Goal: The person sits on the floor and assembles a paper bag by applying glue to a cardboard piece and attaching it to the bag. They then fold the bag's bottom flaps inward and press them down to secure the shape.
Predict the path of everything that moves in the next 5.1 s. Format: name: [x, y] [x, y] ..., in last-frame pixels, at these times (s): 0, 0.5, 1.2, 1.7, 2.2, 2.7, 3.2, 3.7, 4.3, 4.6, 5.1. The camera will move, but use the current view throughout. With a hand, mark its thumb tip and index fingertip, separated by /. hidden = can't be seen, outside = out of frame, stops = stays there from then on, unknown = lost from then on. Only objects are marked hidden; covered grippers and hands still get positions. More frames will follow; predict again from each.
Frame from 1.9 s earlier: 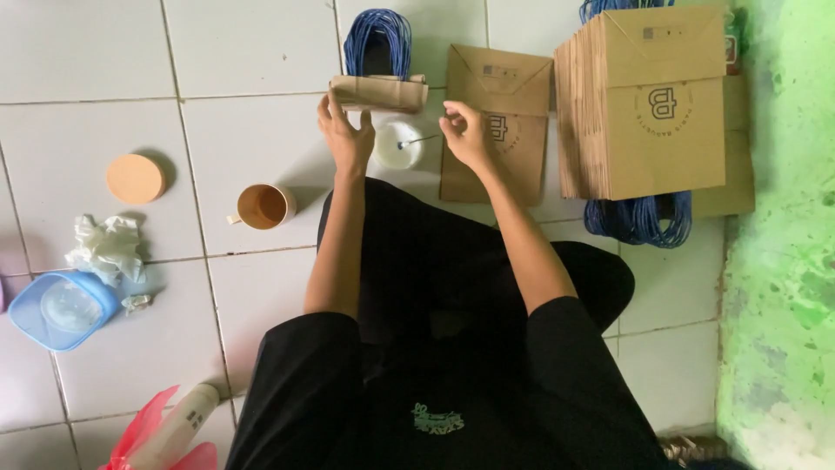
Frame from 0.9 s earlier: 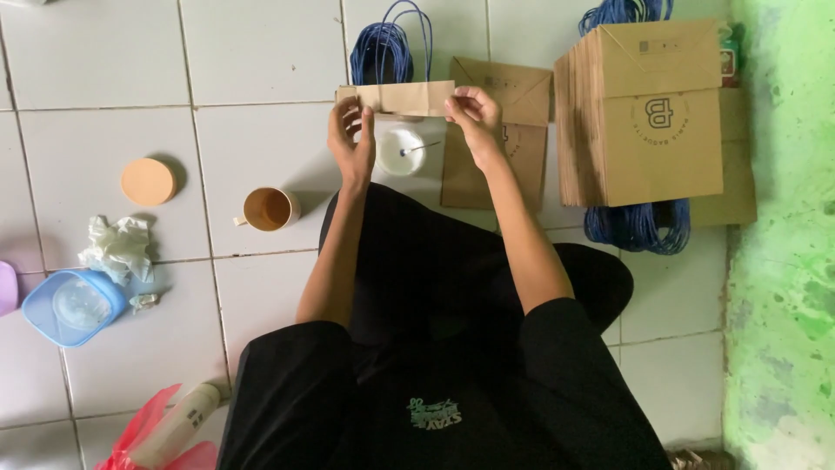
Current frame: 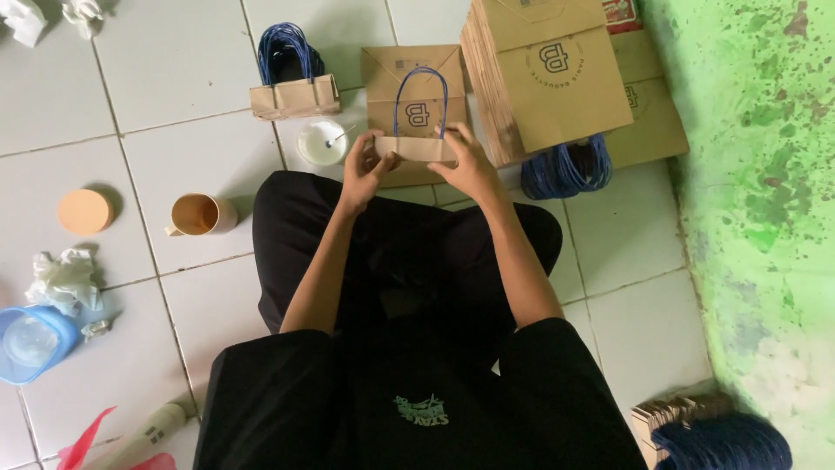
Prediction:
paper strip handle with blue cord: [416, 146] [419, 184] [423, 161] [425, 116] [416, 125] [415, 124] [412, 123] [413, 126] [412, 115] [414, 110] [409, 117]
paper strip handle with blue cord: [416, 150] [432, 218] [424, 186] [417, 109] [413, 115] [413, 113] [410, 114] [411, 119] [406, 101] [406, 94] [401, 105]
left hand: [393, 151]/[385, 132] [403, 201]/[386, 173] [402, 185]/[395, 151] [408, 135]/[402, 104] [392, 139]/[396, 117] [392, 139]/[387, 113] [386, 134]/[378, 110] [395, 139]/[386, 127] [382, 126]/[390, 110] [362, 130]/[376, 101] [381, 134]/[387, 110]
right hand: [427, 162]/[432, 129] [441, 195]/[445, 173] [441, 176]/[441, 145] [446, 124]/[446, 98] [430, 139]/[433, 112] [431, 138]/[434, 111] [428, 137]/[431, 110] [433, 142]/[434, 114] [432, 115]/[433, 112] [435, 115]/[431, 114] [429, 130]/[428, 109]

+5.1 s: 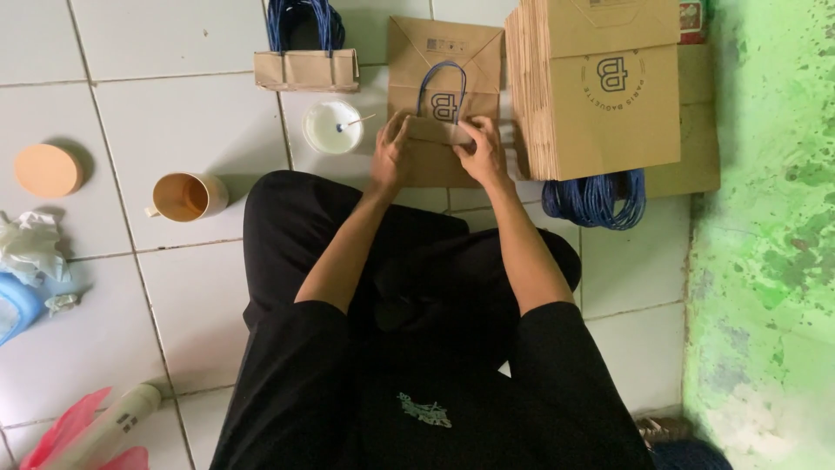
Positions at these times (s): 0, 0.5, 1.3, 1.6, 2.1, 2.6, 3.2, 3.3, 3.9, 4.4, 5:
paper strip handle with blue cord: [436, 133] [435, 135] [431, 149] [417, 146] [424, 149] stops
thin glue brush: [356, 121] [356, 121] [356, 121] [356, 121] [338, 124] [329, 123] [342, 119] [341, 117] [354, 111] [455, 122] [438, 124]
left hand: [403, 146]/[413, 115] [406, 137]/[403, 114] [400, 153]/[397, 133] [370, 156]/[367, 129] [303, 135]/[294, 123] [297, 143]/[297, 133] [296, 144]/[295, 134] [297, 144]/[296, 135] [289, 131]/[285, 120] [404, 162]/[406, 139] [407, 167]/[404, 145]
right hand: [455, 144]/[459, 121] [462, 144]/[464, 130] [461, 159]/[458, 152] [417, 143]/[418, 130] [341, 120]/[348, 109] [319, 117]/[320, 114] [330, 115]/[338, 119] [331, 116]/[336, 120] [364, 102]/[370, 97] [468, 115]/[473, 113] [440, 117]/[444, 115]

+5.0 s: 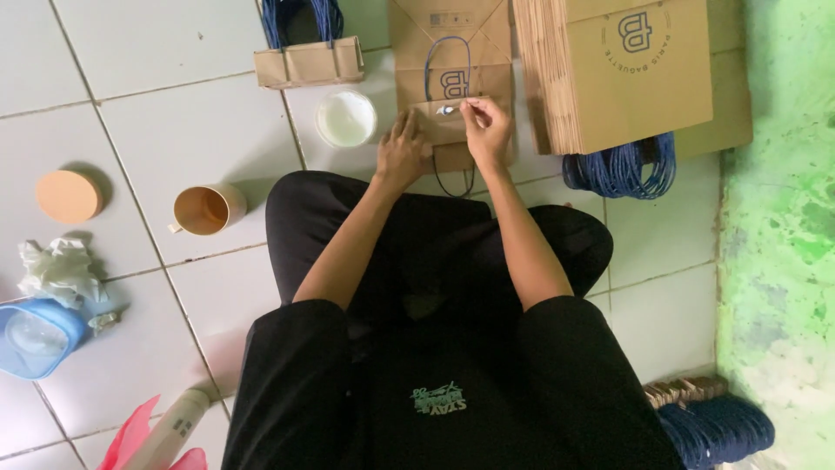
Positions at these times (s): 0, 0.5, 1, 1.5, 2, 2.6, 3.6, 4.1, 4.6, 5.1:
thin glue brush: [458, 108] [447, 109] [447, 109] [445, 109] [471, 108] [489, 107] [438, 105] [465, 120] [481, 125] [470, 122]
left hand: [429, 156]/[423, 133] [428, 158]/[421, 135] [431, 171]/[419, 134] [432, 167]/[420, 133] [428, 156]/[420, 131] [426, 157]/[419, 132] [421, 160]/[419, 136] [410, 125]/[417, 112] [418, 134]/[415, 138] [412, 113]/[413, 128]
right hand: [461, 101]/[465, 99] [454, 105]/[459, 100] [453, 102]/[459, 99] [448, 105]/[453, 103] [478, 104]/[480, 99] [500, 100]/[502, 97] [443, 99]/[449, 97] [480, 110]/[486, 106] [494, 116]/[499, 114] [482, 113]/[494, 106]

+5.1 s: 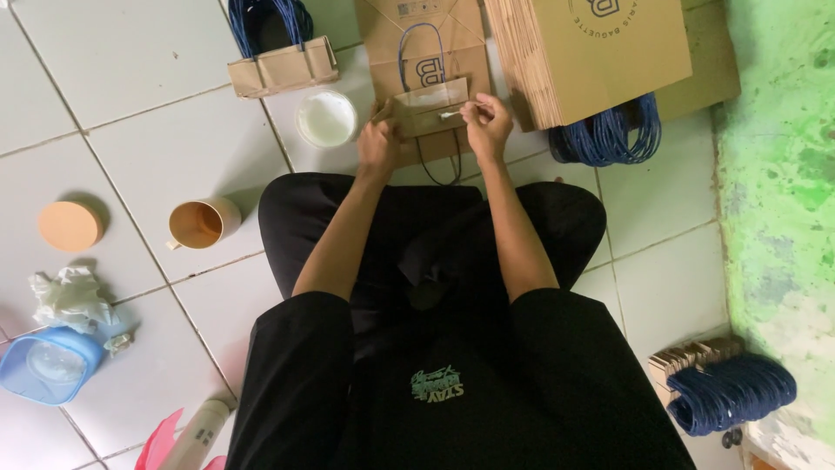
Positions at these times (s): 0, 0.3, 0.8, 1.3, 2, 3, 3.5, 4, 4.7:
thin glue brush: [457, 114] [470, 113] [474, 112] [468, 102] [341, 112] [363, 93] [438, 112] [427, 117] [449, 111]
left hand: [396, 111]/[401, 126] [409, 136]/[400, 140] [407, 135]/[399, 135] [409, 128]/[409, 122] [318, 146]/[301, 145] [355, 153]/[350, 146] [402, 160]/[404, 130] stops
right hand: [468, 104]/[479, 95] [482, 104]/[486, 92] [486, 105]/[486, 92] [486, 97]/[490, 86] [338, 111]/[333, 104] [376, 83]/[381, 73] [448, 103]/[449, 94] [432, 107]/[430, 99] [458, 104]/[458, 96]

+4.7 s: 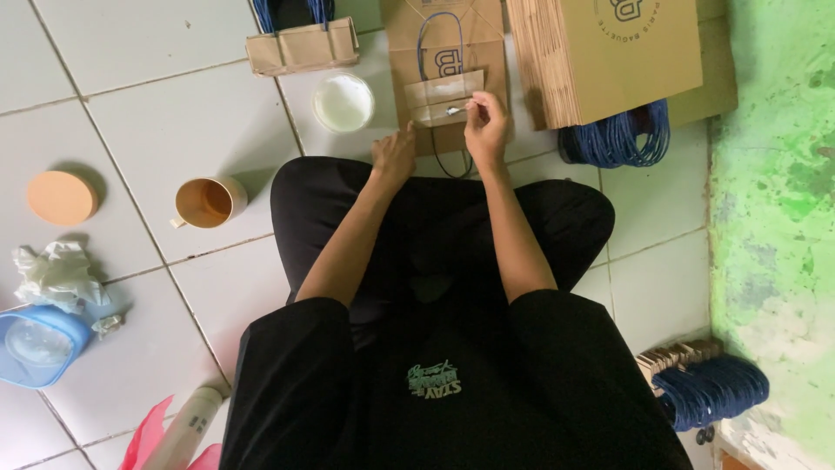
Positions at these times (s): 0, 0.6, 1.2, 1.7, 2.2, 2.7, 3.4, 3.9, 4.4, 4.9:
thin glue brush: [463, 108] [454, 111] [481, 107] [489, 97] [488, 83] [492, 94] [484, 89] [445, 92] [443, 90] [433, 79]
right hand: [473, 102]/[473, 94] [463, 104]/[461, 98] [488, 102]/[488, 96] [498, 98]/[500, 90] [497, 85]/[501, 80] [502, 91]/[515, 89] [493, 90]/[493, 84] [453, 91]/[455, 87] [453, 89]/[454, 85] [449, 80]/[453, 75]

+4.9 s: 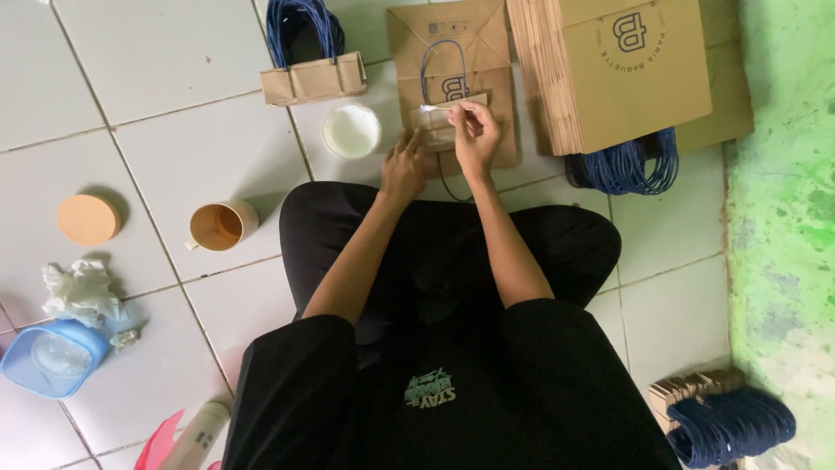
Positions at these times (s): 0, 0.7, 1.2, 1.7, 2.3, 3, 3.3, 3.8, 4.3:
paper strip handle with blue cord: [442, 137] [456, 135] [507, 90] [578, 118] [500, 168] [454, 171] [454, 168] [449, 144] [449, 139]
thin glue brush: [440, 108] [371, 129] stops
brown paper bag with logo: [453, 87] [453, 87] [453, 87] [449, 97] [451, 75] [444, 63] [441, 61] [439, 59] [432, 60]
left hand: [417, 167]/[423, 149] [425, 172]/[414, 133] [432, 163]/[409, 130] [440, 173]/[426, 151] [431, 134]/[430, 133] [435, 117]/[438, 114] [432, 118]/[434, 118] [433, 119]/[434, 116] [430, 129]/[431, 128]
right hand: [457, 108]/[462, 103] [474, 142]/[491, 140] [508, 120]/[512, 120] [566, 137]/[562, 134] [500, 187]/[501, 189] [455, 185]/[460, 194] [455, 183]/[460, 193] [451, 163]/[461, 174] [429, 157]/[439, 162]

